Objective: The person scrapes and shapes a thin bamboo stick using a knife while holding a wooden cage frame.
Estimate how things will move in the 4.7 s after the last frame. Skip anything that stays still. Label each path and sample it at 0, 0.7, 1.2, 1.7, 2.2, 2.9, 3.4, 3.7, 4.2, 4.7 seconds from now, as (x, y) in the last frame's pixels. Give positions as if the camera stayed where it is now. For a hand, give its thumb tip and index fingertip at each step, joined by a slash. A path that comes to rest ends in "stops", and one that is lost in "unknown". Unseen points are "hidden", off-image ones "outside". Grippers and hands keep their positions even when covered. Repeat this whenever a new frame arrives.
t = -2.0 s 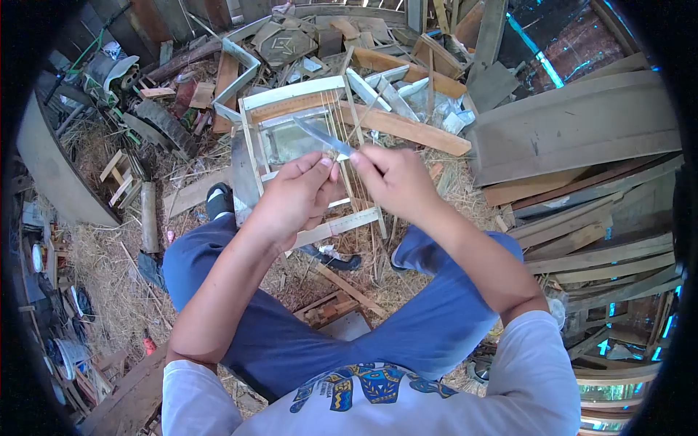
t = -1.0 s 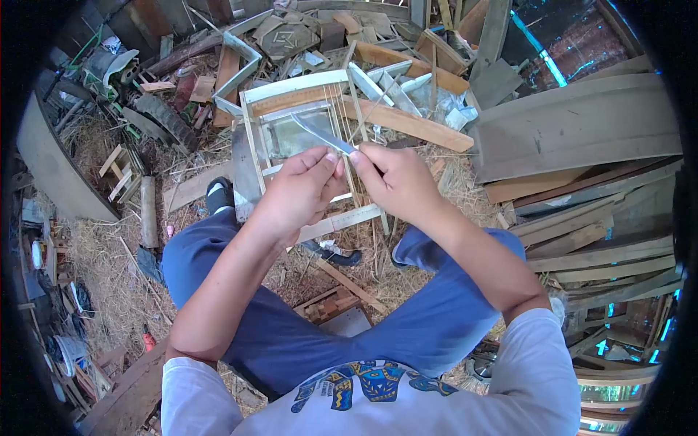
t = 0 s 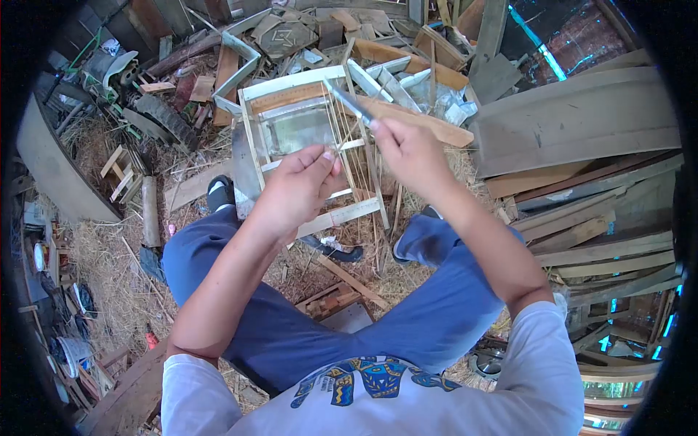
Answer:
knife with black handle: (359, 110) (338, 131) (333, 141) (335, 139) (357, 112) (350, 110) (372, 98) (373, 96) (359, 103) (358, 107)
right hand: (373, 128)/(379, 141) (362, 138)/(370, 149) (350, 154)/(358, 164) (352, 152)/(359, 162) (371, 131)/(379, 147) (363, 126)/(376, 141) (387, 112)/(390, 121) (385, 114)/(389, 127) (372, 117)/(379, 131) (370, 123)/(380, 139)

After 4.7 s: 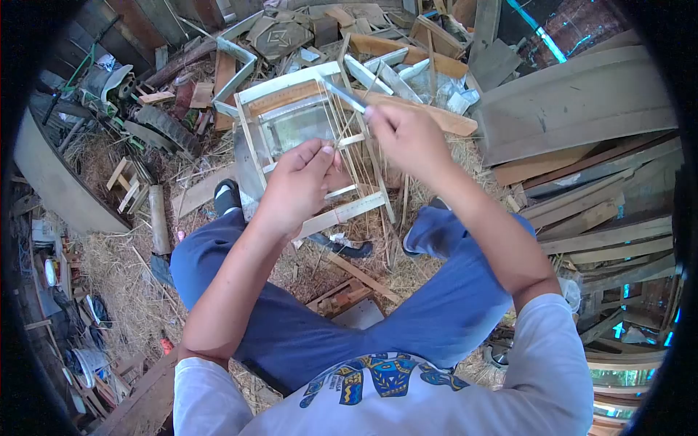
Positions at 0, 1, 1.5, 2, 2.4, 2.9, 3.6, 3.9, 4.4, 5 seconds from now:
knife with black handle: (353, 102) (343, 110) (344, 107) (342, 109) (331, 135) (327, 136) (334, 132) (328, 139) (373, 91) (384, 85)
right hand: (366, 118)/(378, 133) (356, 133)/(368, 145) (360, 123)/(369, 135) (359, 125)/(370, 139) (349, 148)/(362, 161) (349, 147)/(360, 156) (355, 140)/(365, 149) (349, 151)/(360, 161) (379, 114)/(386, 125) (397, 100)/(405, 117)

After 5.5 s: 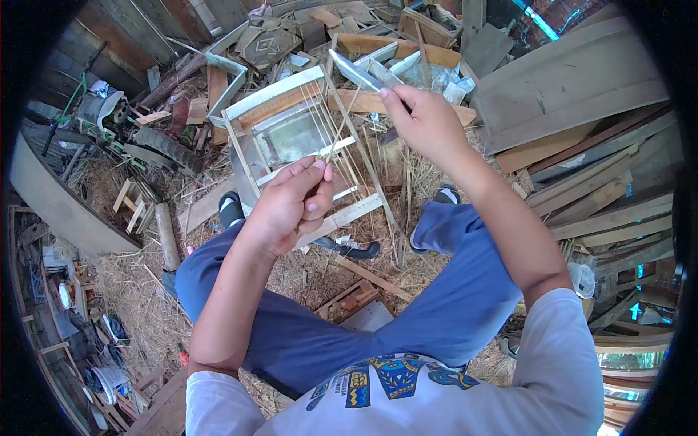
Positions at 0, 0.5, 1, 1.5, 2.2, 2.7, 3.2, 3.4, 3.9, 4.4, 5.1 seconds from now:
knife with black handle: (368, 78) (374, 72) (383, 75) (330, 120) (320, 124) (310, 150) (308, 151) (315, 150) (332, 114) (349, 86) (318, 143)
thin bamboo stick: (342, 124) (348, 118) (355, 130) (332, 120) (328, 121) (331, 119) (327, 119) (324, 119) (324, 114) (329, 115) (329, 110)
left hand: (321, 160)/(328, 176) (321, 155)/(338, 156) (339, 161)/(347, 172) (321, 162)/(330, 177) (316, 169)/(324, 185) (317, 162)/(325, 178) (313, 164)/(326, 177) (311, 165)/(323, 178) (308, 159)/(310, 170) (311, 163)/(311, 174) (309, 154)/(310, 168)
right hand: (383, 95)/(394, 109) (372, 91)/(373, 102) (372, 94)/(372, 106) (350, 130)/(361, 140) (344, 134)/(356, 141) (330, 161)/(343, 167) (332, 162)/(345, 164) (338, 156)/(350, 162) (347, 137)/(353, 140) (360, 110)/(363, 117) (339, 146)/(347, 148)

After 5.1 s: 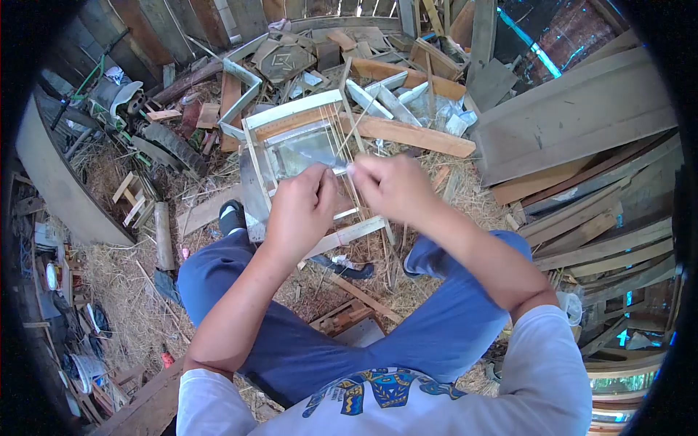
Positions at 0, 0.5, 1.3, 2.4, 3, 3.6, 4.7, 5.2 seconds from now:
knife with black handle: (336, 162) (421, 82) (405, 103) (372, 117) (354, 146) (345, 147) (362, 125) (347, 142)
thin bamboo stick: (351, 133) (375, 156) (374, 152) (357, 146) (353, 143) (353, 142) (356, 135) (354, 137)
left hand: (329, 171)/(327, 184) (348, 192)/(349, 209) (352, 182)/(358, 193) (336, 178)/(338, 183) (334, 176)/(333, 180) stops
right hand: (356, 167)/(361, 170) (422, 100)/(417, 119) (394, 118)/(393, 130) (380, 140)/(384, 146) (364, 158)/(368, 168) (361, 156)/(370, 167) (371, 141)/(379, 152) (363, 152)/(369, 161)

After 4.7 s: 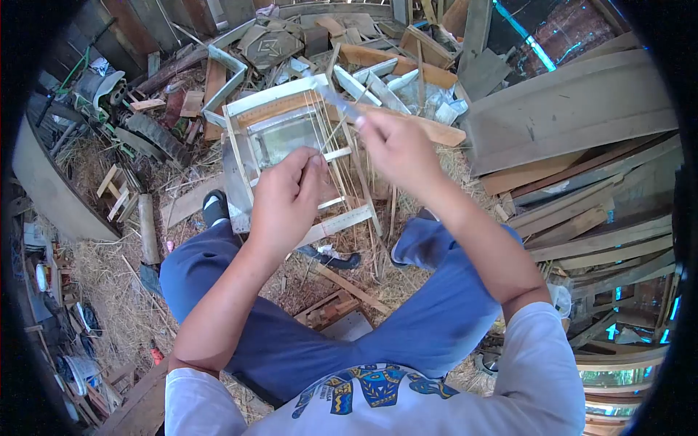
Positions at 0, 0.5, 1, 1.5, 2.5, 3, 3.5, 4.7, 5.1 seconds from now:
knife with black handle: (348, 110) (332, 128) (323, 150) (329, 135) (323, 151) (346, 116) (343, 112) (355, 118) (332, 133)
thin bamboo stick: (341, 121) (340, 123) (341, 127) (341, 132) (338, 128) (340, 129) (339, 131) (352, 133) (343, 125)
left hand: (315, 162)/(319, 171) (314, 161)/(317, 172) (315, 162)/(319, 172) (315, 162)/(322, 178) (315, 162)/(323, 179) (316, 165)/(324, 182) (316, 164)/(323, 181) (326, 168)/(330, 187) (318, 161)/(322, 179)
right hand: (358, 127)/(367, 140) (348, 140)/(356, 149) (342, 159)/(351, 166) (348, 153)/(359, 161) (341, 157)/(350, 166) (358, 135)/(364, 144) (356, 135)/(359, 140) (372, 133)/(381, 144) (350, 143)/(358, 150)

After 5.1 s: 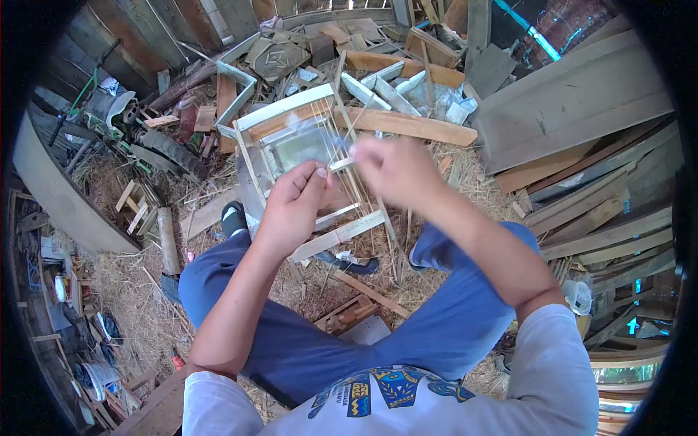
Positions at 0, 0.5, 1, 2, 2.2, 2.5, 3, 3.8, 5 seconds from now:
knife with black handle: (338, 143) (336, 142) (322, 161) (358, 116) (336, 153) (358, 115) (361, 119) (354, 123) (331, 160)
right hand: (355, 151)/(364, 157) (354, 152)/(364, 162) (340, 175)/(349, 180) (371, 135)/(380, 144) (358, 152)/(367, 161) (371, 129)/(379, 142) (374, 133)/(380, 147) (366, 136)/(371, 147) (350, 174)/(356, 177)

